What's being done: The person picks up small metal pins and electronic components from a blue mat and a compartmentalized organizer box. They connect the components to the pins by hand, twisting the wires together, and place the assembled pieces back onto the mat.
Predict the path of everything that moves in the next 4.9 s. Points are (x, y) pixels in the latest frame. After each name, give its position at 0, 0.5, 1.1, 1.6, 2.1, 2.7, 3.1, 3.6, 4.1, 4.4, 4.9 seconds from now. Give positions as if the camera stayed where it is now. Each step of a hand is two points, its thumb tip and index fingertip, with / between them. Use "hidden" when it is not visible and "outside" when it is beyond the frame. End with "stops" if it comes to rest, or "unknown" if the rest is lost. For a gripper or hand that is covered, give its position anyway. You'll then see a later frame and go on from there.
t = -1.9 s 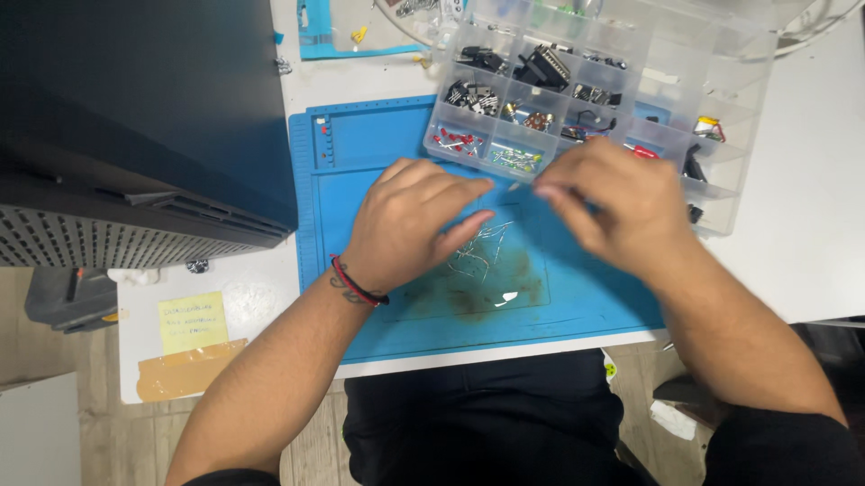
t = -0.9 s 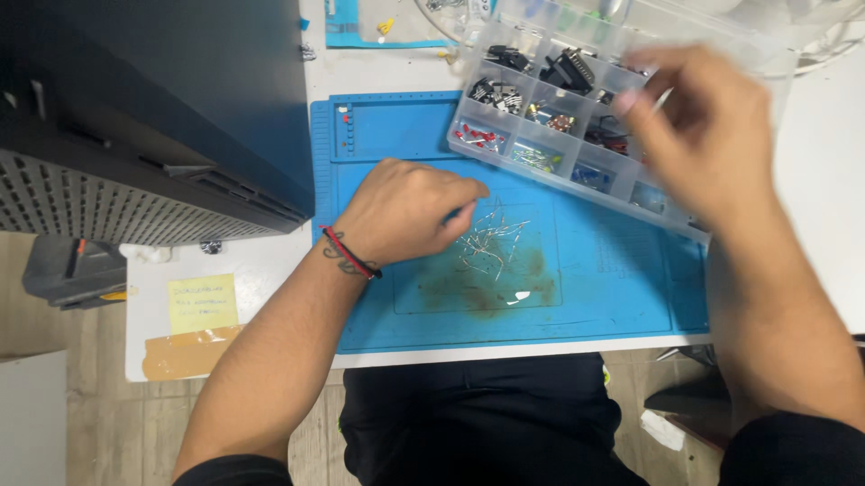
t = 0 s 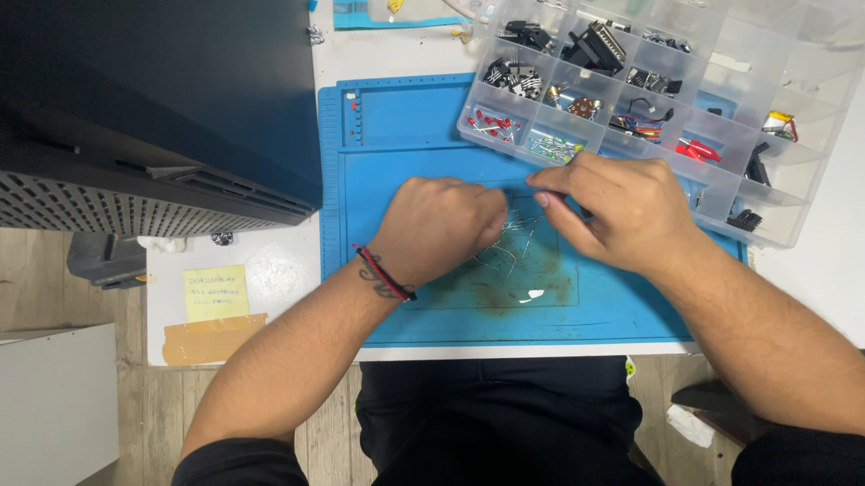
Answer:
left hand: (498, 210)/(484, 219) (517, 199)/(523, 197) (524, 209)/(529, 195) (521, 203)/(531, 198) (518, 201)/(528, 196) (529, 210)/(532, 197) (521, 204)/(531, 206) (523, 205)/(532, 207) (508, 204)/(508, 195) (489, 264)/(466, 252) (487, 241)/(472, 248)
right hand: (541, 189)/(534, 184) (537, 200)/(538, 194) (545, 197)/(549, 203) (532, 204)/(534, 191) (532, 200)/(534, 197) (549, 191)/(553, 192) (541, 206)/(544, 208) (538, 195)/(542, 196) (579, 149)/(576, 150) (582, 143)/(579, 145) (573, 153)/(574, 161)

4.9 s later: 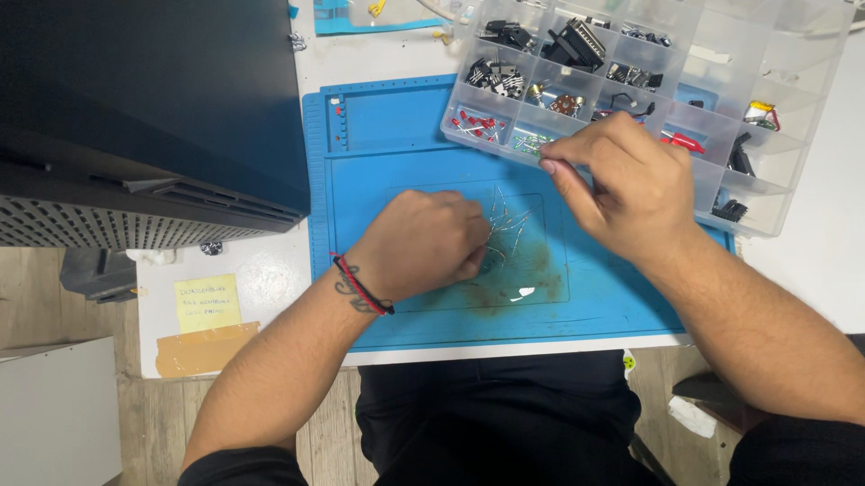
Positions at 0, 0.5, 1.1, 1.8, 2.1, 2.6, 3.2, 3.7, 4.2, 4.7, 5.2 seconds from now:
small resistor with wire leads: hidden (513, 190) (513, 198) (520, 200) (521, 202) (514, 189) (520, 196) (672, 38) hidden hidden hidden
left hand: (475, 241)/(460, 249) (497, 204)/(493, 201) (502, 203)/(502, 199) (510, 203)/(526, 197) (511, 206)/(524, 201) (503, 191)/(512, 187) (507, 200)/(523, 193) (494, 185)/(491, 191) (433, 163)/(435, 148) (456, 206)/(450, 197) (467, 203)/(452, 201)
right hand: (554, 151)/(556, 158) (532, 175)/(532, 175) (519, 202)/(520, 195) (523, 196)/(529, 196) (521, 199)/(525, 196) (519, 189)/(522, 186) (521, 195)/(526, 190) (697, 27)/(706, 26) outside (524, 211)/(525, 180) (521, 205)/(517, 189)

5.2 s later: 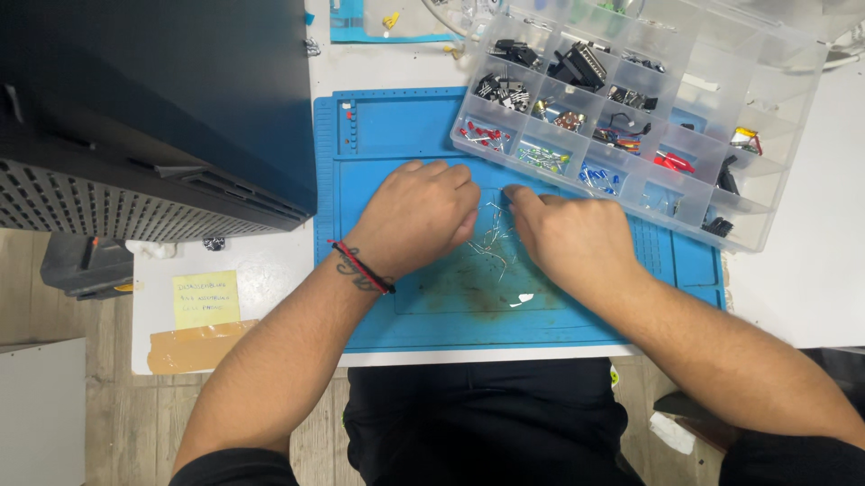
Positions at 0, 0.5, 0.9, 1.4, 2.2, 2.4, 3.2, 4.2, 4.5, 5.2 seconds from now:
small resistor with wire leads: (495, 205) (495, 205) (497, 210) (512, 202) (515, 204) (520, 193) (696, 19) hidden hidden hidden
left hand: (474, 210)/(459, 208) (477, 217)/(464, 215) (486, 211)/(473, 213) (505, 203)/(494, 198) (507, 201)/(499, 197) (497, 188)/(492, 186) (479, 193)/(471, 194) (489, 219)/(483, 215) (495, 211)/(484, 214) (510, 211)/(507, 202)
right hand: (525, 214)/(522, 199) (515, 213)/(519, 216) (518, 218)/(517, 206) (522, 209)/(530, 206) (525, 199)/(528, 208) (534, 193)/(539, 199) (706, 25)/(720, 32) (534, 196)/(525, 188) (534, 197)/(522, 194) (526, 208)/(527, 204)

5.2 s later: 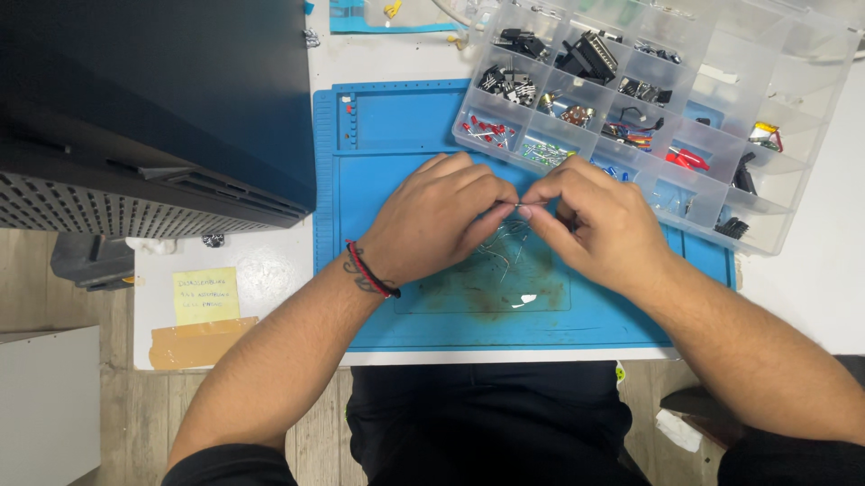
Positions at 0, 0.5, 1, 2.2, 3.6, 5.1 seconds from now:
left hand: (510, 212)/(507, 202) (508, 206)/(516, 199) (506, 204)/(519, 199) (508, 204)/(521, 196) (505, 200)/(514, 194) (454, 235)/(452, 227)
right hand: (528, 208)/(528, 203) (531, 199)/(530, 194) (529, 205)/(524, 189) (525, 203)/(531, 194) (538, 194)/(538, 195) (594, 147)/(587, 138)

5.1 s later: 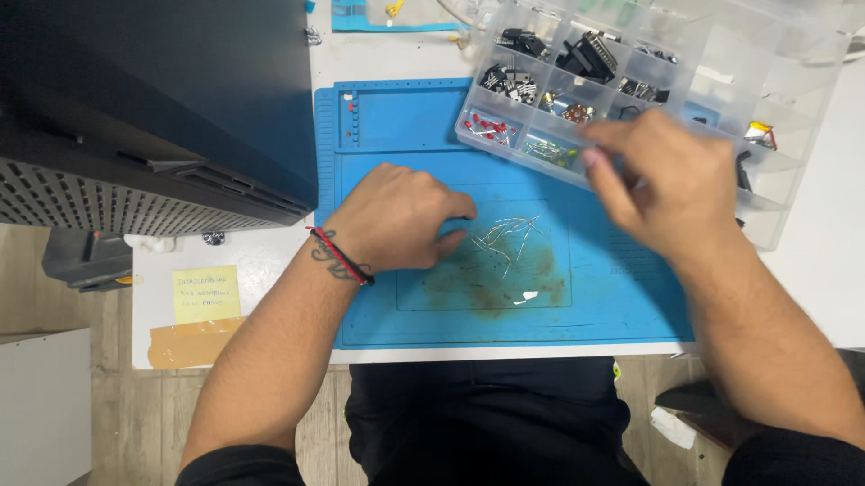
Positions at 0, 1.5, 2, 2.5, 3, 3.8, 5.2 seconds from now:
small resistor with wire leads: hidden (492, 232) (505, 225) (517, 198) (514, 209) (517, 215) (526, 201)
left hand: (455, 233)/(453, 225) (480, 234)/(470, 228) (498, 233)/(489, 219) (492, 191)/(472, 199) (508, 207)/(492, 211) (506, 210)/(510, 210) (513, 203)/(523, 198)
right hand: (594, 145)/(587, 136) (504, 243)/(514, 232) (513, 223)/(524, 222) (532, 199)/(532, 194) (522, 209)/(524, 205) (526, 204)/(521, 211) (532, 197)/(533, 195)

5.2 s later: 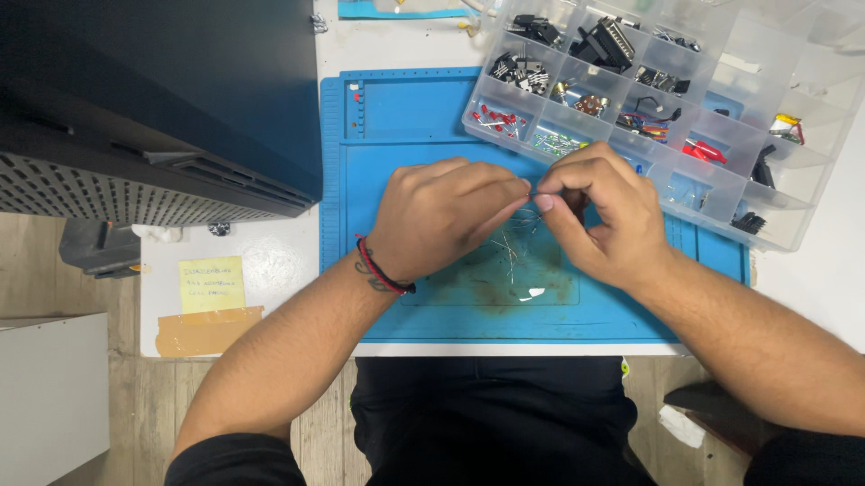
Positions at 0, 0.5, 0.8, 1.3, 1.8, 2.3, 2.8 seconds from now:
small resistor with wire leads: (532, 196) (531, 198) (507, 172) (505, 168) (522, 184) (532, 186) (529, 189)
left hand: (519, 198)/(529, 193) (516, 191)/(520, 196) (503, 172)/(505, 173) (501, 167)/(499, 166) (515, 188)/(522, 182) (519, 192)/(523, 191) (522, 196)/(523, 198)
right hand: (540, 192)/(541, 190) (546, 190)/(544, 198) (572, 176)/(584, 158) (534, 203)/(535, 205) (525, 205)/(536, 203) (540, 193)/(546, 180) (536, 185)/(540, 182)

